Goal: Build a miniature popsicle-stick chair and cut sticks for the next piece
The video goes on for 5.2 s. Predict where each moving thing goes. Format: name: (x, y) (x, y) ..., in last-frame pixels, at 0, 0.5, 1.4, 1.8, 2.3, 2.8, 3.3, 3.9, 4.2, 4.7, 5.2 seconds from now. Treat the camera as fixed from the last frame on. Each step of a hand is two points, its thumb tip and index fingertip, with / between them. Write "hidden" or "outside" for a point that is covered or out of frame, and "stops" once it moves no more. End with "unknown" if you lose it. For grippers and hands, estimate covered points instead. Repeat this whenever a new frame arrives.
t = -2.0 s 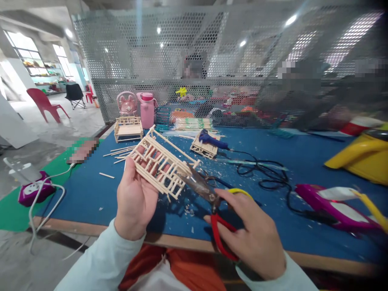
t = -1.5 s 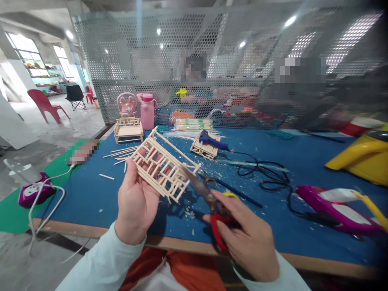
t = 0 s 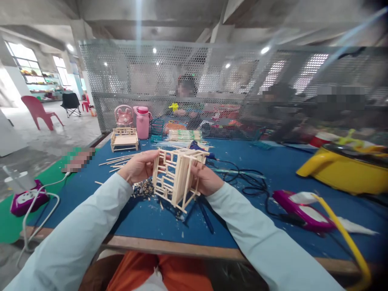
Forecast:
miniature wooden stick chair: (178, 178) (183, 169) (184, 169) (184, 168) (187, 165) (188, 166) (188, 165) (186, 167) (185, 169) (195, 159) (199, 155)
left hand: (161, 152)/(165, 154) (151, 143)/(153, 143) (163, 154)/(163, 152) (162, 155)/(164, 156) (138, 140)/(136, 153) (172, 161)/(169, 159) (168, 159)/(168, 160) (165, 159)/(167, 163) (163, 161)/(165, 165) (149, 145)/(150, 149) (181, 169)/(180, 176)
right hand: (188, 166)/(180, 162) (192, 160)/(191, 155) (187, 165)/(183, 161) (187, 166)/(183, 160) (197, 156)/(189, 155) (195, 158)/(192, 153) (193, 160)/(194, 152) (192, 159)/(188, 153) (190, 160)/(187, 154) (204, 148)/(195, 150) (206, 145)/(193, 151)

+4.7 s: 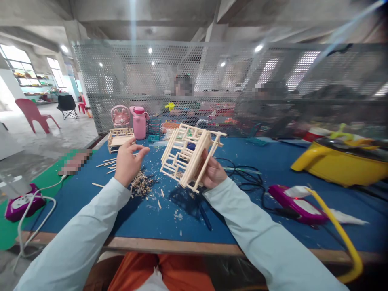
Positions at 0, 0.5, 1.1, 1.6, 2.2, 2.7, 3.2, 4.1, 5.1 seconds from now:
miniature wooden stick chair: (191, 157) (195, 153) (189, 149) (182, 153) (188, 149) (195, 146) (200, 145) (188, 151) (188, 149)
left hand: (146, 144)/(146, 149) (177, 168)/(177, 175) (162, 159)/(164, 161) (172, 174)/(168, 176) (177, 165)/(175, 180) (167, 156)/(167, 172) (123, 135)/(127, 143) (167, 162)/(162, 174) (165, 161)/(168, 161)
right hand: (200, 146)/(191, 149) (202, 143)/(190, 150) (196, 150)/(188, 147) (188, 153)/(180, 150) (196, 148)/(186, 146) (186, 156)/(180, 153) (194, 150)/(191, 146) (188, 156)/(181, 153) (188, 156)/(180, 154)

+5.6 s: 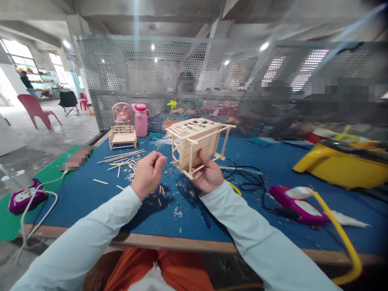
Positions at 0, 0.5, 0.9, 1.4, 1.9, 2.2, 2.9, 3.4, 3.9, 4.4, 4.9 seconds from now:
miniature wooden stick chair: (197, 145) (199, 144) (199, 144) (202, 143) (186, 155) (182, 154) (180, 155) (180, 155) (186, 150) (185, 150) (180, 156)
left hand: (164, 156)/(161, 166) (164, 155)/(162, 164) (182, 165)/(180, 174) (148, 142)/(146, 155) (130, 151)/(133, 151) (134, 152)/(133, 150) (171, 162)/(171, 157) (171, 163)/(170, 163) (150, 150)/(153, 162) (146, 150)/(146, 144) (168, 163)/(170, 162)
right hand: (196, 150)/(189, 148) (197, 150)/(191, 147) (195, 149)/(188, 149) (198, 148)/(197, 147) (184, 161)/(187, 157) (188, 160)/(183, 157) (185, 161)/(179, 157) (185, 161)/(179, 157) (192, 157)/(185, 153) (192, 156)/(186, 154) (183, 160)/(179, 157)

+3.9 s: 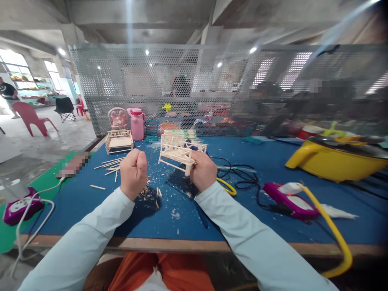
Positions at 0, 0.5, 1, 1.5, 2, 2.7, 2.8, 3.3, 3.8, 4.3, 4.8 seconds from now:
miniature wooden stick chair: (181, 152) (180, 152) (175, 158) (181, 152) (172, 154) (185, 147) (186, 148) (180, 152) (180, 151) (174, 155) (173, 157)
left hand: (145, 153)/(149, 165) (142, 154)/(141, 148) (164, 166)/(166, 165) (165, 166)/(165, 174) (182, 173)/(182, 180) (182, 180)/(183, 187) (175, 176)/(177, 177) (168, 160)/(166, 172) (167, 161)/(165, 172) (141, 146)/(141, 142) (148, 147)/(151, 152)
right hand: (187, 159)/(180, 155) (187, 158)/(181, 156) (178, 162)/(174, 160) (188, 159)/(182, 154) (181, 160)/(175, 156) (191, 155)/(186, 152) (192, 155)/(186, 151) (184, 160)/(177, 154) (185, 159)/(179, 153) (180, 162)/(175, 157) (179, 163)/(173, 159)

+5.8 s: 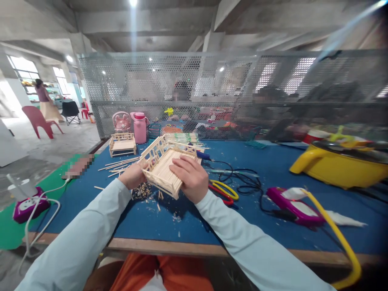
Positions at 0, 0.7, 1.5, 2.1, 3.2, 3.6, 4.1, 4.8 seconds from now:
miniature wooden stick chair: (168, 165) (169, 155) (163, 160) (162, 152) (154, 153) (151, 150) (158, 150) (169, 161)
left hand: (155, 156)/(159, 160) (156, 159)/(163, 155) (145, 154)/(156, 153) (134, 148)/(151, 148) (143, 153)/(151, 150) (140, 151)/(148, 147) (148, 155)/(155, 152) (157, 159)/(161, 161)
right hand: (175, 171)/(169, 167) (173, 167)/(166, 158) (185, 157)/(169, 165) (182, 156)/(172, 157) (168, 164)/(166, 175) (173, 166)/(174, 160) (166, 170)/(165, 176) (177, 156)/(173, 154)

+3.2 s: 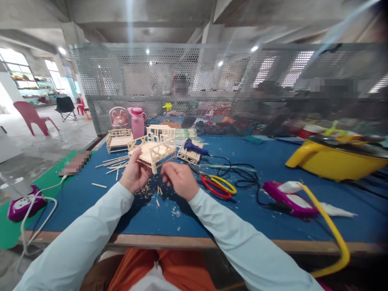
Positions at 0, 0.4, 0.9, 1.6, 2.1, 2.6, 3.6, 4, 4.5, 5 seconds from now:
miniature wooden stick chair: (153, 149) (150, 146) (156, 145) (168, 156) (172, 159) (153, 146) (149, 144) (137, 138) (163, 146) (179, 141)
left hand: (141, 149)/(150, 145) (138, 147)/(146, 143) (146, 151)/(153, 148) (155, 155)/(160, 157) (156, 158)/(166, 157) (146, 151)/(152, 147) (135, 148)/(145, 145) (130, 143)/(138, 140) (166, 162)/(168, 167) (135, 149)/(134, 161)
right hand: (167, 160)/(165, 171) (172, 162)/(173, 155) (165, 166)/(164, 172) (176, 151)/(172, 150) (182, 148)/(177, 148) (185, 149)/(183, 154) (168, 167)/(166, 151) (170, 160)/(169, 160) (169, 163)/(170, 143) (195, 143)/(178, 147)

